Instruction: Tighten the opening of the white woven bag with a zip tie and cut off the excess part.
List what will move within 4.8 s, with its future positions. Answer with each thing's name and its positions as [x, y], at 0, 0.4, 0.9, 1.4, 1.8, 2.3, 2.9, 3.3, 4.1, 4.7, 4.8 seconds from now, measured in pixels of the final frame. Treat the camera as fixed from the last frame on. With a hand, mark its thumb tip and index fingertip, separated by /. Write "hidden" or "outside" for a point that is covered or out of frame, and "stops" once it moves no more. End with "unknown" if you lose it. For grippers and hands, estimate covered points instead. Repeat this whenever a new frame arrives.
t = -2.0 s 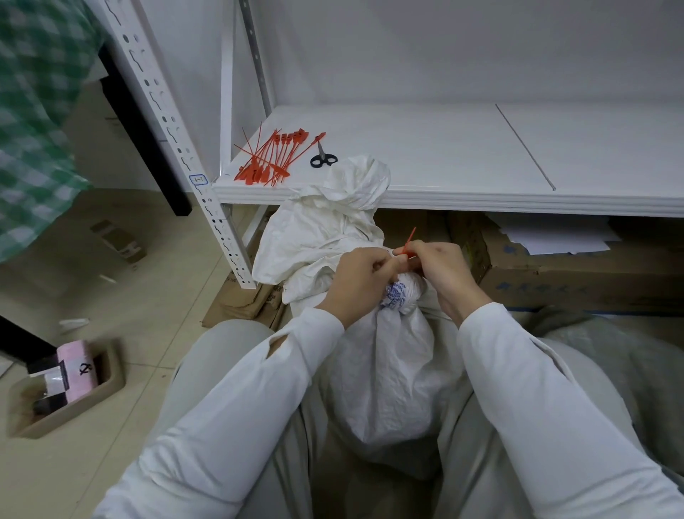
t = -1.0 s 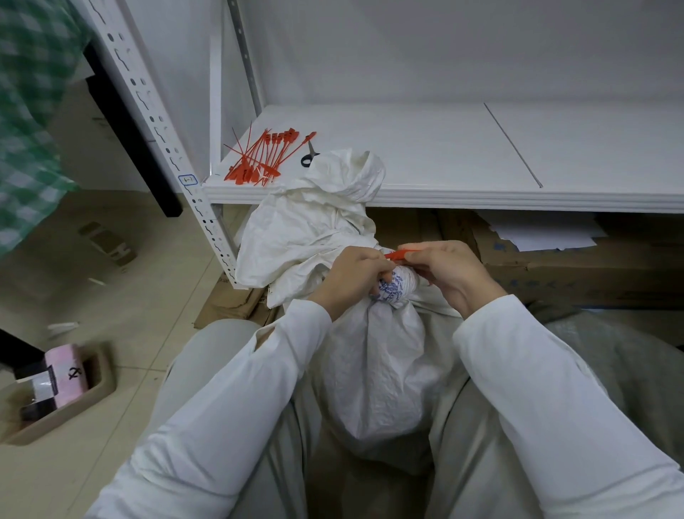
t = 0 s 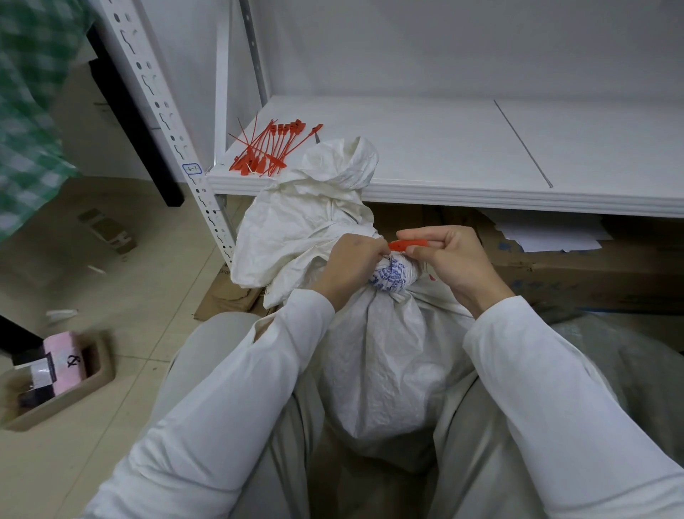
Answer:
left hand: [382, 247]/[384, 255] [379, 244]/[380, 254] [381, 243]/[385, 255] [380, 244]/[382, 254] [383, 246]/[387, 255] [380, 248]/[384, 255] [384, 250]/[384, 261] [389, 250]/[390, 268] [393, 256]/[389, 263] [388, 251]/[388, 262] [388, 250]/[388, 261]

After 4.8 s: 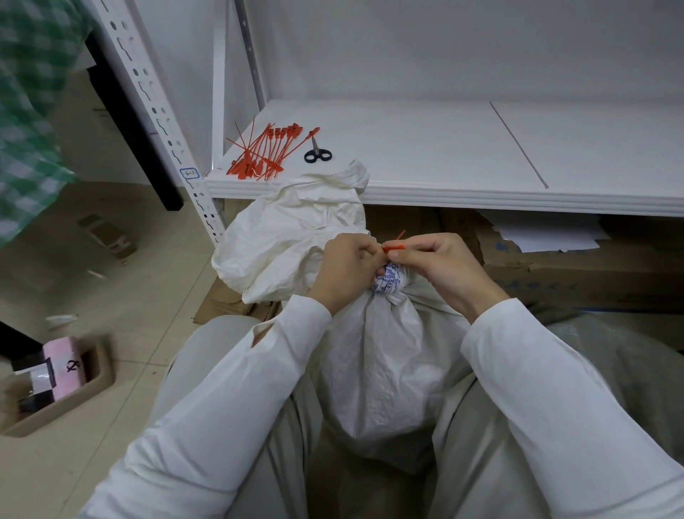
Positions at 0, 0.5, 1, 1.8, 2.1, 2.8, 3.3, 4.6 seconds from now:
red zip tie: [391, 247] [393, 242] [391, 245] [391, 243] [393, 241] [401, 249] [386, 261] [397, 254]
left hand: [384, 253]/[384, 263] [383, 259]/[381, 262] [374, 254]/[376, 266] [375, 251]/[374, 258] [377, 253]/[380, 255] [384, 262]/[386, 269] [376, 243]/[356, 274] [397, 254]/[379, 251]
right hand: [391, 257]/[387, 246] [399, 239]/[398, 233] [387, 257]/[386, 243] [397, 238]/[393, 234] [394, 242]/[390, 235] [413, 238]/[411, 233] [408, 240]/[391, 252] [420, 223]/[404, 244]

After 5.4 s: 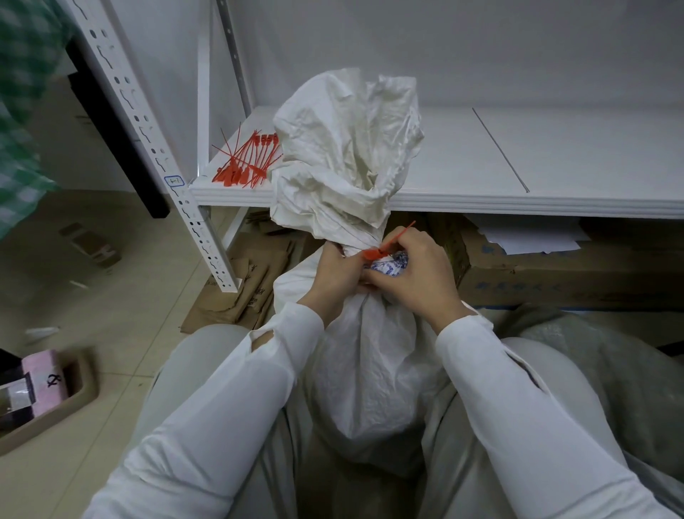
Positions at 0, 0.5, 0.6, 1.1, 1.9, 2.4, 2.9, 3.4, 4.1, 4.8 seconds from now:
white woven bag: [369, 305] [365, 304] [365, 303] [366, 313] [360, 324] [362, 327] [363, 324] [365, 324] [372, 323] [375, 326]
red zip tie: [374, 255] [391, 260] [393, 258] [390, 273] [374, 278] [375, 289] [379, 285] [384, 283] [392, 275] [395, 278]
left hand: [376, 254]/[363, 242] [372, 244]/[349, 240] [368, 244]/[347, 239] [355, 262]/[351, 263] [376, 277]/[368, 274] [377, 284]/[373, 288] [383, 282]/[379, 288] [389, 279]/[381, 285] [393, 274]/[390, 281] [397, 276]/[386, 285]
right hand: [357, 269]/[380, 253] [376, 269]/[387, 256] [379, 268]/[389, 255] [375, 286]/[382, 275] [356, 298]/[368, 287] [377, 273]/[375, 276] [383, 244]/[381, 251] [390, 246]/[388, 249] [394, 232]/[390, 248] [407, 223]/[399, 235]

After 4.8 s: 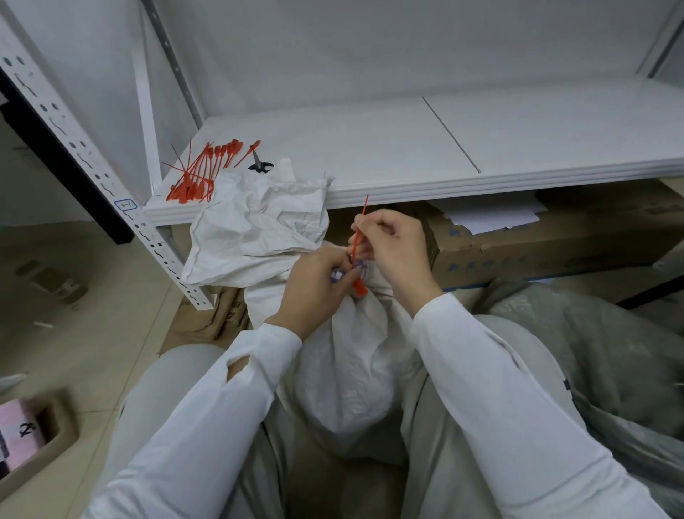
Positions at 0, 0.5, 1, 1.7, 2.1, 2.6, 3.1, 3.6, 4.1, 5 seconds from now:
white woven bag: [342, 323] [337, 323] [336, 325] [334, 322] [332, 321] [332, 323] [324, 324] [320, 334] [296, 341] [321, 324]
red zip tie: [356, 274] [353, 275] [355, 275] [354, 274] [351, 272] [352, 278] [359, 269] [318, 298] [291, 300] [288, 265]
left hand: [358, 271]/[349, 281] [359, 264]/[351, 278] [356, 266]/[351, 272] [356, 269]/[350, 270] [356, 266]/[347, 268] [353, 263]/[342, 267] [327, 241]/[327, 227] [313, 267]/[304, 260] [285, 280]/[290, 271] [272, 238]/[278, 249]
right hand: [359, 218]/[353, 231] [350, 247]/[342, 242] [343, 242]/[346, 246] [359, 230]/[351, 246] [355, 226]/[348, 242] [361, 208]/[352, 226] [361, 212]/[348, 227] [350, 244]/[336, 245] [300, 243]/[296, 248] [252, 188]/[250, 173]

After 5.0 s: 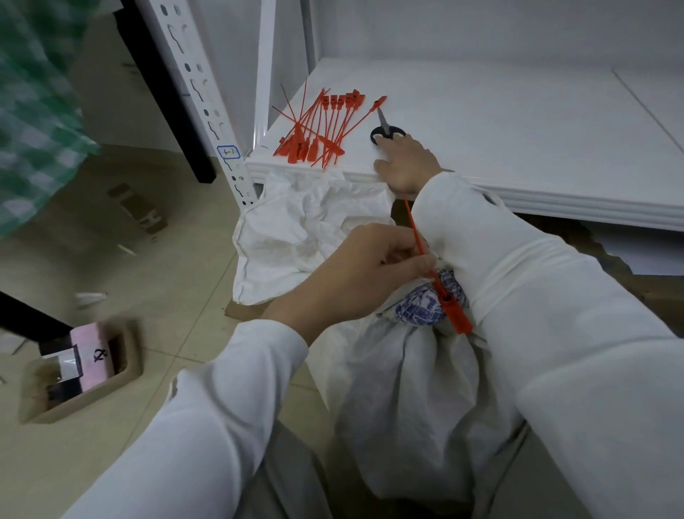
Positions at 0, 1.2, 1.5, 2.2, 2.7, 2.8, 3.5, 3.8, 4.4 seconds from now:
red zip tie: [444, 295] [453, 289] [464, 295] [485, 309] [475, 308] [473, 308] [472, 306] [469, 305] [466, 307]
black-handled scissors: [386, 128] [496, 223] [558, 277] [508, 291] [489, 293] [489, 293] [496, 292] [499, 292] [495, 300]
left hand: [431, 253]/[429, 266] [437, 246]/[431, 256] [441, 234]/[430, 244] [500, 241]/[489, 245] [484, 236]/[474, 240] [480, 236]/[470, 240] [478, 269]/[472, 270] [479, 270]/[476, 270] [479, 273]/[483, 273]
right hand: [380, 160]/[378, 139] [493, 247]/[503, 243] [544, 326]/[577, 290] [520, 309]/[530, 276] [491, 320]/[500, 276] [496, 313]/[501, 274] [500, 311]/[509, 276] [512, 308]/[522, 289] [496, 316]/[521, 308]

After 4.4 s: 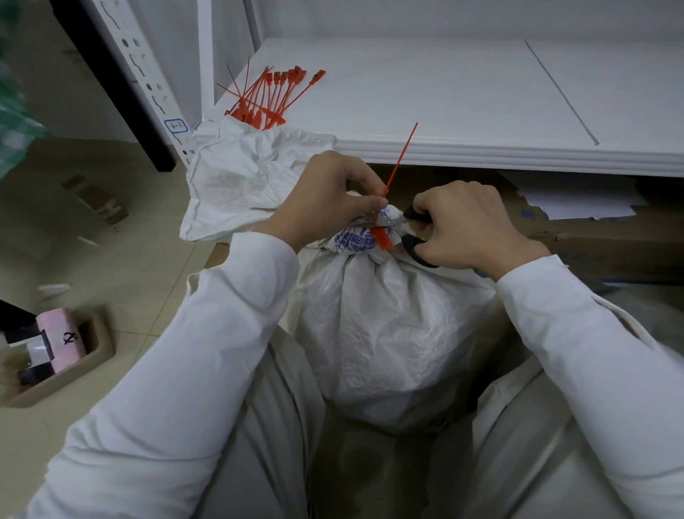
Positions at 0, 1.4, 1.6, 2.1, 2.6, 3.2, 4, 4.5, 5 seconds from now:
red zip tie: [378, 231] [376, 228] [377, 230] [378, 231] [378, 232] [395, 228] stops
black-handled scissors: [401, 224] [411, 218] [407, 219] [416, 216] [411, 218] [447, 184] [354, 88] [361, 96] [311, 78]
thin red zip tie tail: hidden hidden hidden hidden hidden [335, 100] [322, 85] [327, 92] [320, 93]
left hand: [383, 199]/[384, 198] [379, 192]/[378, 192] [383, 194]/[383, 194] [381, 190]/[377, 194] [385, 194]/[384, 195] [343, 137]/[347, 143] [328, 118]/[332, 124] [335, 118]/[339, 127] [324, 124]/[328, 124]
right hand: [403, 237]/[422, 229] [410, 228]/[425, 223] [397, 234]/[413, 220] [412, 230]/[442, 229] [394, 235]/[410, 222] [432, 209]/[453, 216] [371, 134]/[381, 149] [381, 123]/[392, 129] [343, 88]/[345, 110]

